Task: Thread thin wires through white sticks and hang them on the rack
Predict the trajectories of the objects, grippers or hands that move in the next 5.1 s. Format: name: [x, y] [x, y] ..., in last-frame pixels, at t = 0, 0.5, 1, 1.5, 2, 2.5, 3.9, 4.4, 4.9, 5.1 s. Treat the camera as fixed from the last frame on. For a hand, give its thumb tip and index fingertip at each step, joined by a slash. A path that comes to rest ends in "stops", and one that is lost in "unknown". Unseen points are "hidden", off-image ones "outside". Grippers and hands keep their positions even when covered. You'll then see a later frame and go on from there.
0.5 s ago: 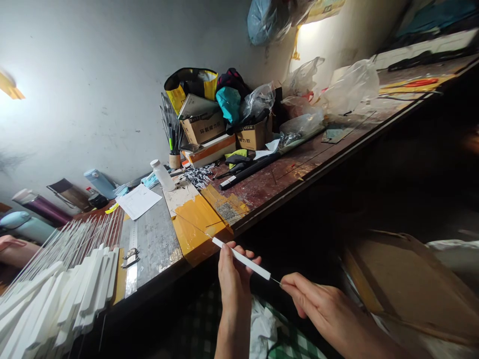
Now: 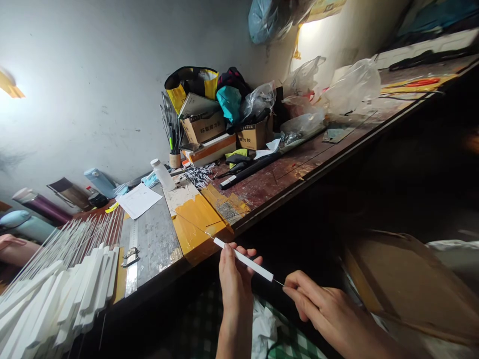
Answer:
white foam stick with thin wire: [244, 259] [248, 262] [248, 262] [243, 263] [239, 258] [248, 265] [251, 269] [235, 271] [223, 266] [240, 276]
left hand: [228, 243]/[234, 245] [231, 243]/[238, 245] [232, 244]/[237, 247] [229, 244]/[232, 248] [226, 241]/[229, 245] [232, 244]/[236, 249] [236, 248]/[241, 255] [219, 251]/[225, 249] [218, 246]/[228, 242] [235, 262]/[249, 267]
right hand: [293, 289]/[292, 303] [302, 294]/[306, 317] [301, 295]/[305, 318] [289, 292]/[284, 301] [284, 285]/[281, 296] [294, 295]/[300, 319] unknown

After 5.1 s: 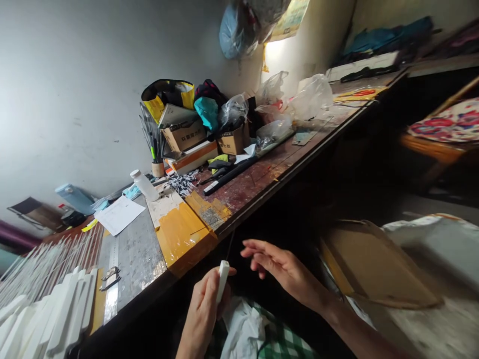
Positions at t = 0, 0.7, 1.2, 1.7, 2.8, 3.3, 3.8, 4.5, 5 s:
white foam stick with thin wire: [222, 281] [233, 291] [231, 291] [222, 289] [187, 320] [187, 300] [170, 304] outside outside
left hand: [216, 268]/[231, 271] [233, 293]/[237, 295] [231, 294]/[236, 298] [222, 293]/[226, 291] [181, 296]/[199, 308] [186, 301]/[188, 306] [172, 309]/[168, 302] [108, 338]/[118, 356] [108, 334]/[115, 350]
right hand: [255, 254]/[243, 248] [239, 252]/[243, 260] [240, 257]/[239, 260] [230, 245]/[231, 253] [217, 268]/[204, 273] [225, 296]/[212, 306] [217, 222]/[208, 224] [190, 285]/[175, 290] [197, 291]/[184, 296]

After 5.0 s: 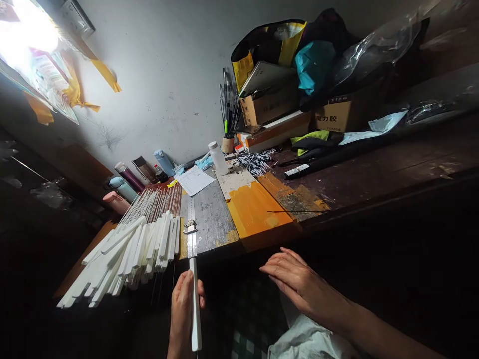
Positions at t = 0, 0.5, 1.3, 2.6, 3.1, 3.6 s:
white foam stick with thin wire: [195, 303] [206, 304] [337, 281] outside outside [226, 336]
white wiping cloth: [311, 337] [311, 337] [304, 347] [310, 347] [314, 351] [328, 342]
left hand: [195, 270]/[198, 283] [202, 271]/[205, 278] outside unknown
right hand: [274, 277]/[259, 274] [273, 281]/[254, 274] [401, 322]/[380, 318] outside/[323, 350] [347, 343]/[337, 339] [342, 340]/outside

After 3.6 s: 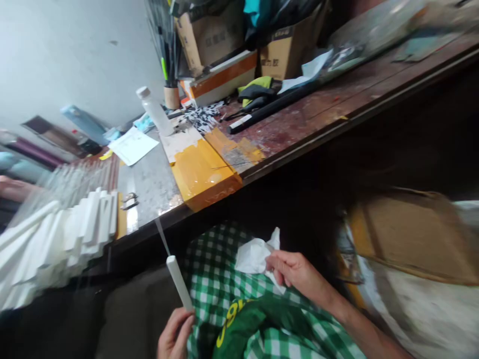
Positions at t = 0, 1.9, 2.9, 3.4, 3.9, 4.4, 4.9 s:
white foam stick with thin wire: [180, 284] outside hidden hidden hidden hidden hidden
white foam stick with thin wire: hidden hidden [77, 227] [91, 220] [210, 239] [263, 214] [254, 198]
left hand: [194, 319]/[194, 315] outside [160, 289]/[162, 286] unknown

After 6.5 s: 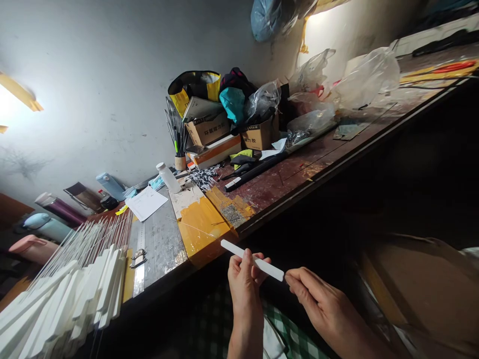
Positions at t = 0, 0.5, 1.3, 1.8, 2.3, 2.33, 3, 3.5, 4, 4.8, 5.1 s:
white foam stick with thin wire: [252, 260] [250, 260] [253, 263] [255, 265] [246, 261] [246, 262] [252, 265] [244, 269] [233, 272] [260, 291] [262, 290]
left hand: [246, 248]/[249, 257] [245, 248]/[249, 255] [248, 249]/[250, 259] [249, 252]/[252, 262] [240, 250]/[243, 259] [240, 250]/[244, 259] [246, 251]/[249, 261] [238, 257]/[243, 263] [231, 262]/[239, 258] [256, 299]/[256, 299] [258, 297]/[258, 297]
right hand: [290, 279]/[285, 288] [292, 281]/[286, 290] [293, 282]/[292, 298] [294, 290]/[292, 300] [312, 308]/[319, 330] [311, 306]/[318, 330] [288, 287]/[289, 302] [291, 310]/[304, 337] [295, 332]/outside [276, 243]/[275, 250] [272, 248]/[275, 257]

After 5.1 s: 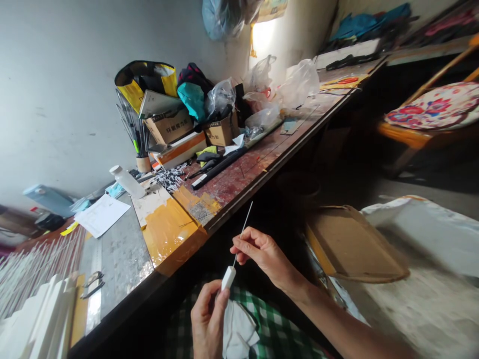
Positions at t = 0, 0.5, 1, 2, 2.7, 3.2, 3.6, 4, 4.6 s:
white foam stick with thin wire: [228, 281] [224, 283] [222, 284] [189, 295] [186, 306] [176, 293] [179, 293] [181, 292] [180, 296]
left hand: [226, 288]/[227, 288] [225, 293]/[223, 292] [226, 293]/[224, 291] [183, 289]/[191, 282] [181, 298]/[190, 300] [176, 301]/[173, 302] [181, 300]/[178, 301] stops
right hand: [233, 239]/[238, 247] [234, 243]/[235, 245] [228, 251]/[236, 257] [206, 210]/[200, 216] [217, 269]/[208, 278] [210, 214]/[202, 219] [206, 216]/[200, 223] [208, 222]/[203, 229] [201, 217]/[197, 217]

